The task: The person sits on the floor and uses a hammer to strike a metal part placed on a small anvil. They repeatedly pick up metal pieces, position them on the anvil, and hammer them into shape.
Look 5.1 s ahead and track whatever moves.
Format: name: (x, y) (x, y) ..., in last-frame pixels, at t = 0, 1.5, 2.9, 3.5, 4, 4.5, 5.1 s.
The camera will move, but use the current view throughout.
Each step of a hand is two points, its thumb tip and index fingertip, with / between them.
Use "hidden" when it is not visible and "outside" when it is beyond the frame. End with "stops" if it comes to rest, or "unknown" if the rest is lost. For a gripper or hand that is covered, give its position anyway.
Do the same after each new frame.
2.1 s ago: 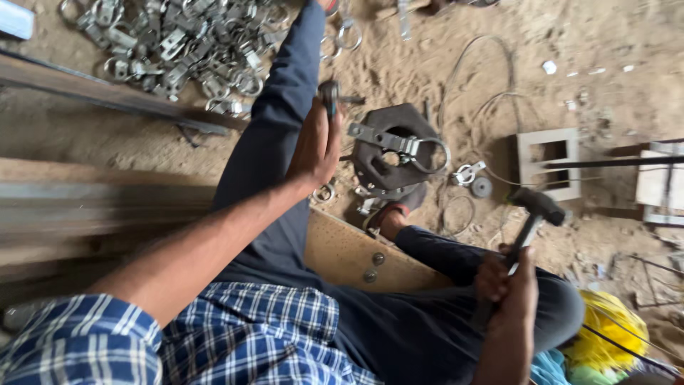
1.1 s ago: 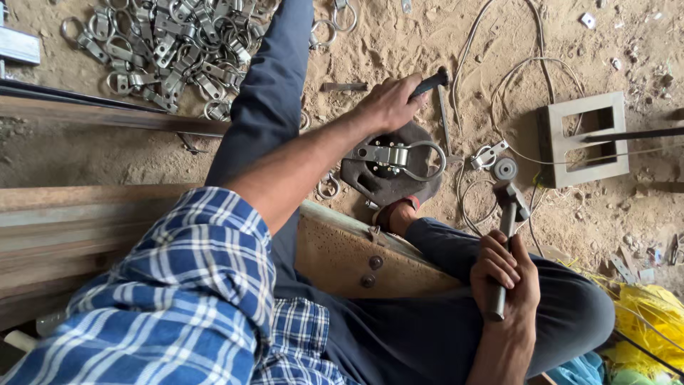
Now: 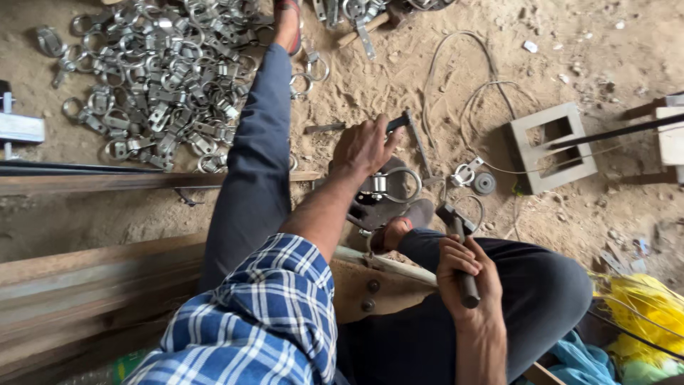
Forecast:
steel-handled hammer: (461, 241) (443, 233) (437, 240) (433, 242) (422, 236) (424, 235) (419, 223)
dark steel punch: (391, 126) (378, 117) (370, 123) (369, 120) (370, 122) (371, 121) (342, 138)
left hand: (400, 129)/(386, 116) (382, 121)/(367, 122) (384, 130)/(367, 122) (381, 127)/(364, 119) (382, 128)/(365, 117) (383, 128)/(367, 118) (360, 142)/(355, 130)
right hand: (470, 233)/(464, 237) (450, 226)/(453, 237) (445, 232)/(444, 236) (441, 233)/(439, 237) (431, 228)/(427, 229) (434, 230)/(428, 229) (433, 213)/(429, 220)

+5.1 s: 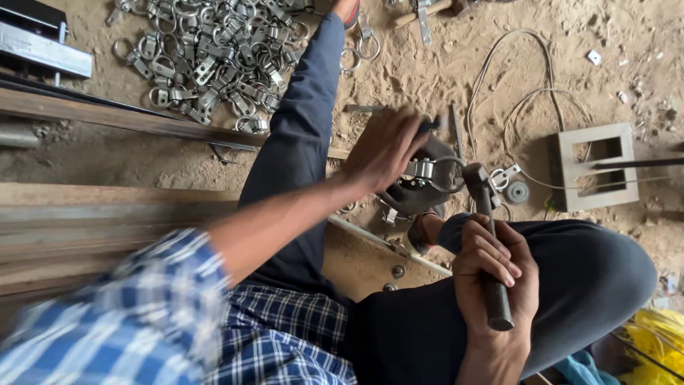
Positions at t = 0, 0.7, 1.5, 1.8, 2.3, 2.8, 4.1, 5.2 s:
steel-handled hammer: (486, 227) (501, 234) (513, 248) (509, 246) (509, 241) (506, 239) (402, 206) (449, 238)
dark steel punch: (424, 127) (370, 283) hidden hidden (373, 282) (352, 273) stops
steel bracket with ring: (422, 170) (422, 170) (422, 170) (422, 170) (422, 170) (406, 165) (373, 158) (401, 163)
left hand: (426, 135)/(422, 122) (363, 275)/(366, 278) (379, 260)/(406, 253) (380, 265)/(395, 266) (380, 294)/(392, 268) (445, 190)/(442, 161) (377, 163)/(358, 175) (372, 174)/(363, 168)
right hand: (503, 219)/(500, 226) (516, 229)/(514, 237) (532, 238)/(529, 248) (526, 239)/(524, 244) (527, 238)/(523, 242) (524, 236)/(522, 244) (387, 223)/(381, 232) (449, 250)/(423, 254)

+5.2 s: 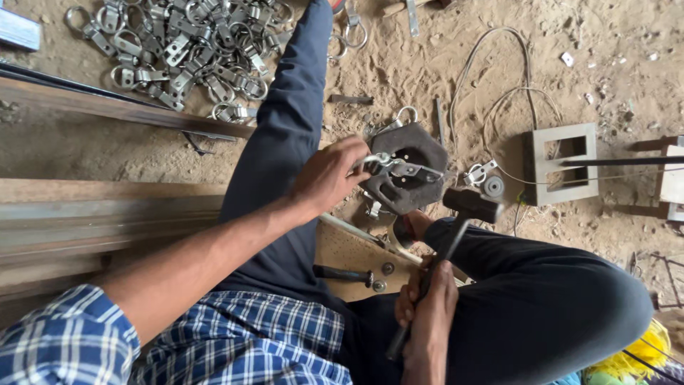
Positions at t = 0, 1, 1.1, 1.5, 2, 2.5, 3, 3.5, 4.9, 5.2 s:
steel-handled hammer: (449, 248) (430, 245) (445, 248) (452, 229) (570, 259) (396, 214) (394, 223) (427, 247) (435, 233) (420, 227)
steel bracket with ring: (398, 167) (378, 177) (377, 176) (366, 180) (361, 173) (351, 170) (351, 170) (364, 169) (388, 161) (376, 174)
left hand: (365, 177)/(356, 170) (359, 196)/(359, 166) (357, 198)/(360, 166) (358, 201)/(355, 169) (359, 197)/(353, 166) (356, 198)/(353, 164) (351, 184)/(346, 165) (340, 178)/(340, 164) (407, 181)/(414, 178) (392, 191)/(391, 192)
right hand: (449, 260)/(421, 264) (432, 257)/(407, 264) (442, 263)/(416, 269) (437, 249)/(419, 245) (516, 282)/(462, 271) (398, 239)/(373, 236) (396, 236)/(377, 248) (431, 254)/(406, 256) (428, 248)/(405, 256) (415, 244)/(394, 253)

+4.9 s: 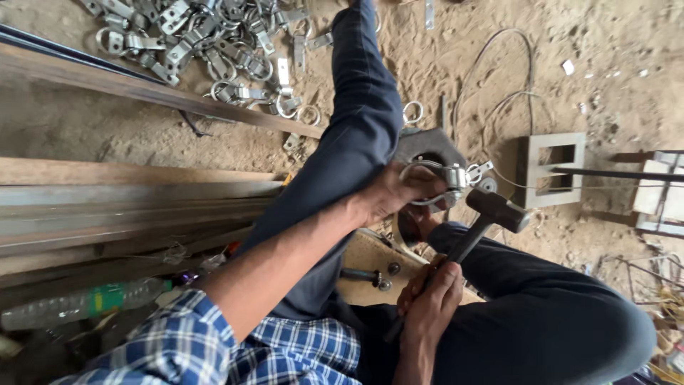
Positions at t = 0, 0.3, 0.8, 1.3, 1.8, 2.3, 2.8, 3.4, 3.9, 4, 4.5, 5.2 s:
steel-handled hammer: (466, 246) (448, 237) (549, 250) (596, 258) (479, 244) (474, 254) (497, 255) (464, 230) (594, 275) (548, 257) (463, 242) (618, 294)
steel bracket with ring: (449, 179) (428, 186) (403, 172) (410, 174) (407, 175) (418, 191) (411, 181) (411, 180) (411, 182) (410, 183) (427, 187) (410, 178)
left hand: (441, 189)/(445, 184) (421, 196)/(416, 195) (393, 170)/(360, 145) (397, 176)/(380, 182) (393, 177)/(382, 176) (388, 208)/(396, 192) (377, 204)/(370, 203) (378, 207)/(368, 204) (376, 208)/(369, 203) (375, 209)/(369, 203) (396, 207)/(391, 192) (378, 163)/(371, 188)
right hand: (458, 262)/(430, 266) (443, 255)/(417, 261) (496, 268)/(476, 265) (545, 284)/(511, 283) (482, 265)/(453, 271) (475, 279)/(444, 282) (495, 276)/(462, 279) (457, 243)/(438, 252) (558, 302)/(517, 288) (523, 280)/(490, 273) (459, 268)/(434, 274) (569, 315)/(526, 298)

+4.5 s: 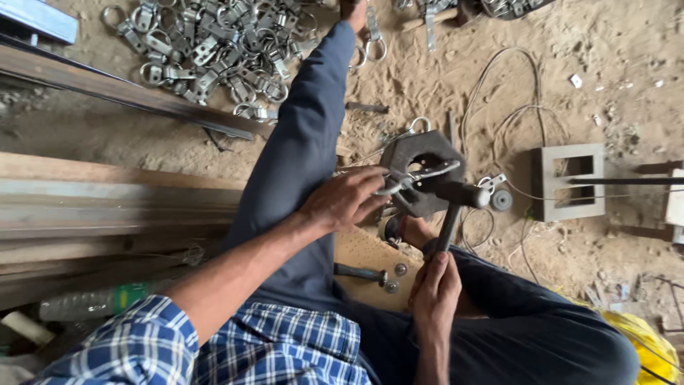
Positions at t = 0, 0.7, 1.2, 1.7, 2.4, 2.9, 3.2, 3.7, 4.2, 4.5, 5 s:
steel-handled hammer: (447, 230) (571, 252) (433, 226) (449, 241) (417, 207) (413, 206) (419, 213) (417, 211) (425, 227) (434, 321) outside
steel bracket with ring: (409, 180) (394, 173) (400, 177) (375, 163) (366, 164) (366, 157) (252, 58) hidden hidden hidden hidden
small bent metal clip: hidden hidden hidden hidden hidden hidden (368, 182) (368, 182) (368, 182) (368, 182) (405, 214)
left hand: (383, 200)/(380, 189) (366, 162)/(362, 186) (375, 175)/(370, 193) (348, 154)/(356, 157) (343, 148)/(350, 158) (338, 146)/(357, 147) (292, 115)/(278, 91) (346, 156)/(359, 150) (355, 211)/(368, 191) (360, 225)/(376, 200) (383, 242)/(399, 214)
right hand: (444, 253)/(423, 262) (528, 274)/(497, 268) (433, 246)/(415, 257) (449, 260)/(426, 266) (405, 218)/(402, 215) (411, 222)/(397, 227) (418, 224)/(404, 239) (417, 229)/(416, 235) (416, 251)/(419, 244) (426, 353)/(429, 338) outside

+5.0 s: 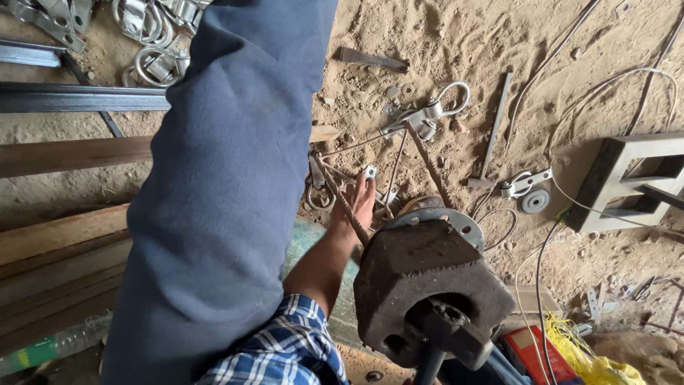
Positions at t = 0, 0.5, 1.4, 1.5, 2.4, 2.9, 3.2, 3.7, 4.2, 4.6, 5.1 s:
steel-handled hammer: (430, 366) (472, 350) (462, 289) (454, 278) (383, 170) (387, 165) (402, 174) (394, 178) stops
small bent metal clip: (370, 172) (402, 187) (495, 227) (517, 235) outside hidden hidden hidden hidden hidden hidden
left hand: (359, 206)/(370, 175) (403, 269)/(408, 248) (475, 220)/(470, 202) (490, 230)/(495, 210) (629, 383)/outside (574, 288)/(606, 275) (431, 108)/(414, 82) (409, 119)/(397, 93) (412, 123)/(398, 94) (409, 117)/(396, 95) (407, 113)/(399, 91)
right hand: (441, 345)/(441, 332) (465, 378)/(465, 364) (447, 313)/(459, 295) (432, 318)/(463, 286) (367, 211)/(380, 206) (378, 217)/(397, 198) (398, 211)/(416, 183) (391, 204)/(431, 173) (429, 184)/(464, 170) (431, 213)/(457, 160) (426, 213)/(464, 160)

